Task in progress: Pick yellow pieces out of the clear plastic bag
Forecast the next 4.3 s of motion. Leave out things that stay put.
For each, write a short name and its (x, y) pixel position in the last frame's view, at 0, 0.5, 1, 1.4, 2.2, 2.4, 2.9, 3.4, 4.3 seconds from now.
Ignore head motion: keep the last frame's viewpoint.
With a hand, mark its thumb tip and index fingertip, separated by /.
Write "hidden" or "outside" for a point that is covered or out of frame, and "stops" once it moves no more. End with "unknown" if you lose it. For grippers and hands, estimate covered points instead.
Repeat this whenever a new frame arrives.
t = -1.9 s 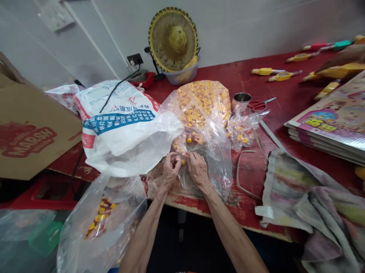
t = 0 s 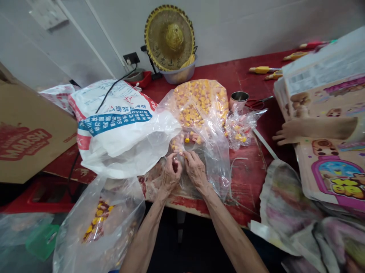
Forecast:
left hand: (177, 161)/(177, 153) (176, 161)/(177, 154) (175, 160)/(175, 158) (176, 160)/(176, 158) (177, 160)/(178, 157) (176, 159)/(176, 156) (174, 159)/(172, 156) (177, 161)/(177, 162) (173, 159)/(174, 158)

